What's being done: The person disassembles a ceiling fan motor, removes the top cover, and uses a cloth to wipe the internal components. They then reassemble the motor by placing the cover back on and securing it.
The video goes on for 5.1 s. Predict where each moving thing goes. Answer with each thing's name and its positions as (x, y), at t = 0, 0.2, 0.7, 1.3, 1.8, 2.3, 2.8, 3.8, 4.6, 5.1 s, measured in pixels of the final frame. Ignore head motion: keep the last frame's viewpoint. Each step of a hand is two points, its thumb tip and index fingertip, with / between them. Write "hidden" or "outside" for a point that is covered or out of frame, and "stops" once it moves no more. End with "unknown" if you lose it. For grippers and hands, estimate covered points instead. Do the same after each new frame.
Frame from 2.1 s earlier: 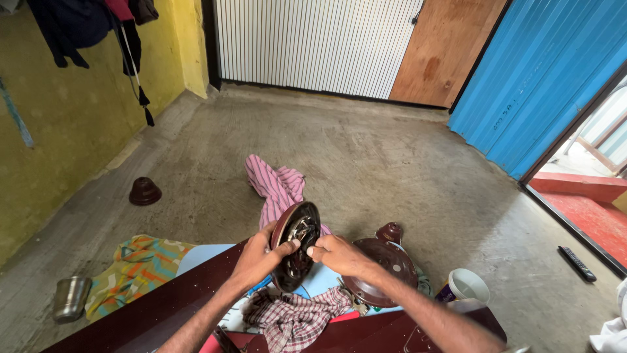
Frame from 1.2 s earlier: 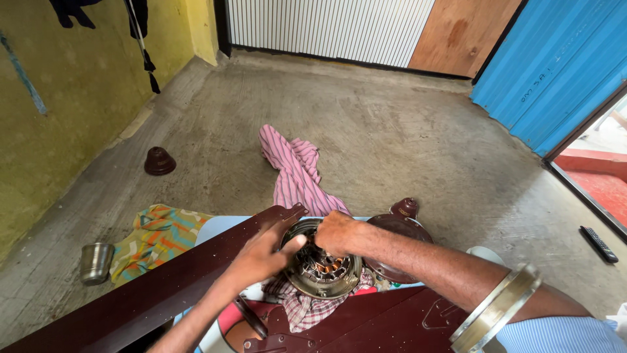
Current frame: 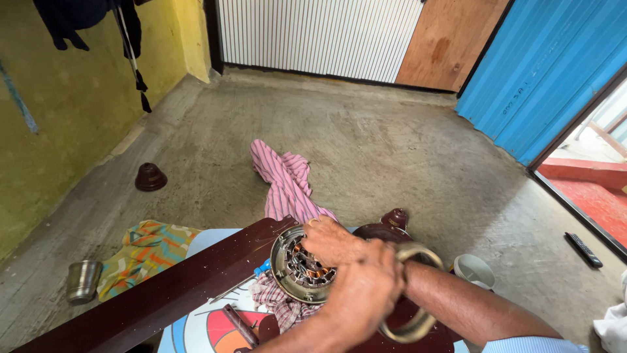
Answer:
ceiling fan motor with copper coils: (309, 265) (292, 257) (309, 264) (322, 254) stops
metal rotor ring: (409, 292) (368, 268) (314, 244) (320, 252) (320, 251) (324, 243) (318, 235) (369, 223) (357, 204) (363, 222)
red and white checked cloth: (281, 304) (281, 304) (281, 304) (281, 304) (281, 304) (281, 304) (281, 304) (319, 309) (411, 272) (417, 267)
left hand: (399, 275)/(390, 255) (349, 241)/(339, 224) (290, 219)/(289, 219) (295, 228)/(296, 230) (295, 228)/(296, 224) (298, 222)/(299, 225) (289, 216)/(288, 227) (340, 201)/(339, 206) (332, 186)/(330, 191) (347, 196)/(341, 198)
right hand: (321, 253)/(319, 247) (312, 254)/(307, 234) (314, 256)/(307, 251) (352, 238)/(348, 236) (351, 241)/(346, 241) (359, 225)/(353, 228) (326, 309)/(327, 295) (309, 316)/(312, 310) (408, 282)/(430, 264) (422, 238)/(430, 224)

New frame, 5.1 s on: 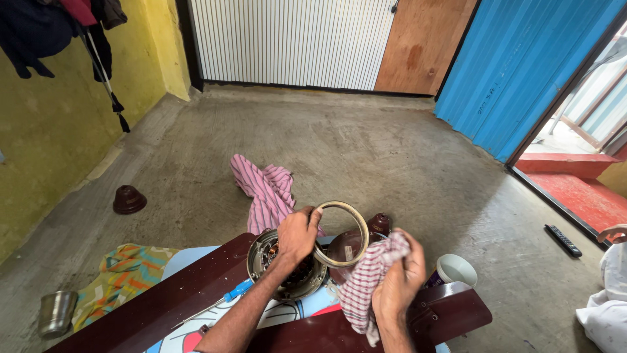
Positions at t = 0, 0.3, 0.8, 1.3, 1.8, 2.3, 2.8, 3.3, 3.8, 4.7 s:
metal rotor ring: (338, 233) (345, 234) (358, 231) (362, 232) (384, 244) (366, 238) (352, 223) (350, 217) (330, 210) (311, 252)
red and white checked cloth: (367, 282) (364, 274) (333, 284) (327, 292) (337, 304) (321, 294) (312, 286) (310, 294) (317, 279) (341, 266)
left hand: (320, 209)/(315, 211) (331, 209)/(323, 213) (345, 215)/(338, 204) (357, 214)/(348, 205) (395, 239)/(375, 223) (375, 221)/(363, 211) (360, 206)/(341, 211) (352, 203)/(334, 200) (320, 194)/(310, 190) (338, 224)/(324, 234)
right hand: (393, 246)/(400, 232) (395, 237)/(399, 233) (346, 241)/(345, 237) (337, 262)/(337, 252) (356, 271)/(370, 248) (334, 274)/(342, 256) (319, 270)/(328, 255) (317, 263)/(326, 241) (328, 260)/(323, 248) (351, 263)/(334, 250)

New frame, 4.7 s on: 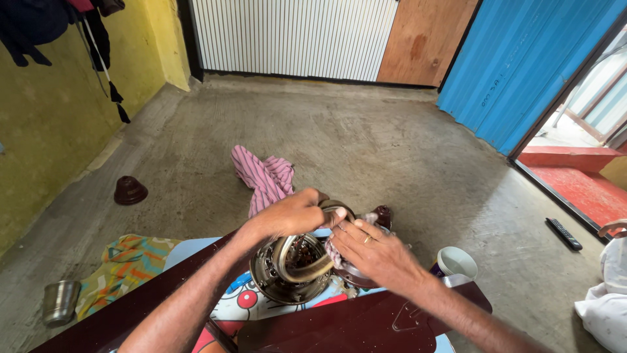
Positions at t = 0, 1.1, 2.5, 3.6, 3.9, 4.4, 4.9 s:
metal rotor ring: (313, 241) (301, 227) (299, 245) (295, 258) (295, 258) (304, 246) (300, 236)
red and white checked cloth: (345, 255) (371, 302) stops
left hand: (342, 213)/(327, 223) (293, 186)/(283, 210) (275, 218)/(277, 229) (272, 240)/(271, 232) (272, 241)/(272, 228) (280, 225)/(281, 222) (280, 203)/(279, 200)
right hand: (354, 253)/(337, 239) (360, 256)/(358, 234) (334, 241)/(325, 249) (321, 259)/(322, 248) (321, 260)/(321, 249) (336, 246)/(336, 235) (330, 238)/(320, 240)

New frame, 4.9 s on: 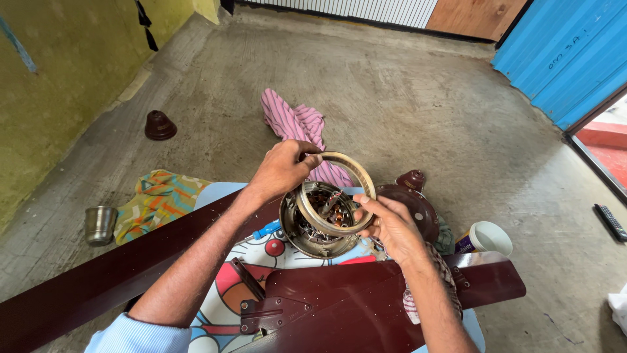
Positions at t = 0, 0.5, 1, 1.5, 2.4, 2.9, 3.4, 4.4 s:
metal rotor ring: (335, 193) (364, 188) (358, 193) (355, 196) (344, 202) (343, 202) (341, 204) (329, 211)
left hand: (318, 156)/(316, 153) (314, 225)/(312, 215) (323, 239)/(319, 225) (317, 232)/(318, 225) (306, 231)/(310, 220) (308, 235)/(311, 224) (308, 232)/(310, 221) (302, 196)/(299, 194)
right hand: (366, 200)/(354, 200) (384, 207)/(376, 202) (381, 210)/(371, 206) (378, 212)/(370, 207) (367, 217)/(358, 213) (367, 217)/(357, 213) (364, 217)/(355, 213) (354, 217)/(346, 214)

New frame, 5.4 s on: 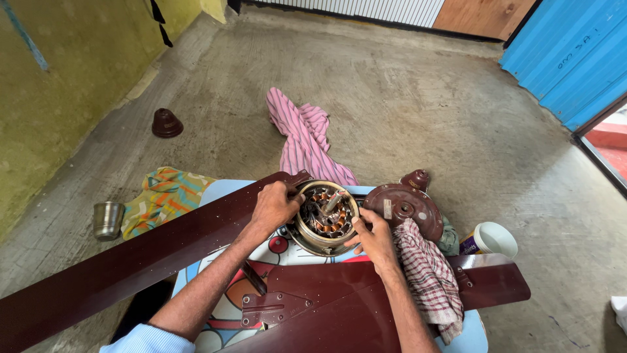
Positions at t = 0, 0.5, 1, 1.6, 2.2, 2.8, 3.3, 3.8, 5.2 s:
left hand: (300, 197)/(298, 197) (302, 196)/(293, 197) (304, 198)/(300, 190) (298, 200)/(288, 192) (294, 205)/(286, 201) (297, 210)/(288, 198) (290, 195)/(289, 193) (283, 199)/(295, 205) (257, 199)/(306, 196)
right hand: (355, 218)/(357, 210) (358, 217)/(357, 210) (356, 215)/(357, 212) (357, 216)/(357, 207) (336, 226)/(350, 198) (332, 213)/(335, 186) (328, 197)/(333, 179) (356, 203)/(340, 203) (367, 198)/(353, 194)

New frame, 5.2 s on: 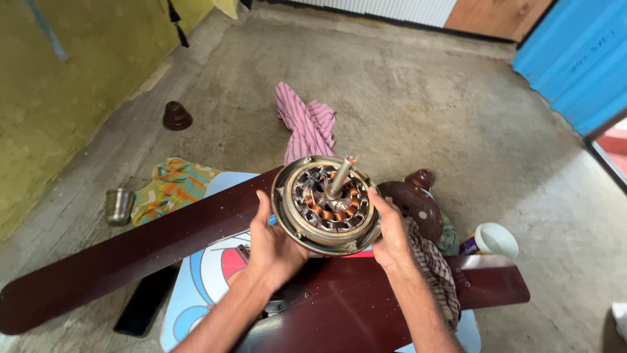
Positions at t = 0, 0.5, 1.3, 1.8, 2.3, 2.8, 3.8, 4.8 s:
ceiling fan motor with copper coils: (327, 205) (288, 185) (305, 184) (306, 186) (307, 187) (306, 189) (302, 189) (301, 191)
metal rotor ring: (330, 203) (289, 183) (309, 181) (311, 183) (312, 184) (310, 187) (305, 187) (304, 189)
left hand: (262, 190)/(311, 189) (240, 183)/(271, 162) (254, 176)/(289, 159) (255, 177)/(289, 160) (257, 180)/(290, 162) (257, 181)/(290, 164) stops
right hand: (373, 192)/(358, 189) (313, 153)/(304, 128) (303, 168)/(305, 123) (304, 172)/(303, 126) (306, 172)/(304, 127) (310, 169)/(306, 130) (313, 200)/(318, 149) (311, 200)/(317, 155)

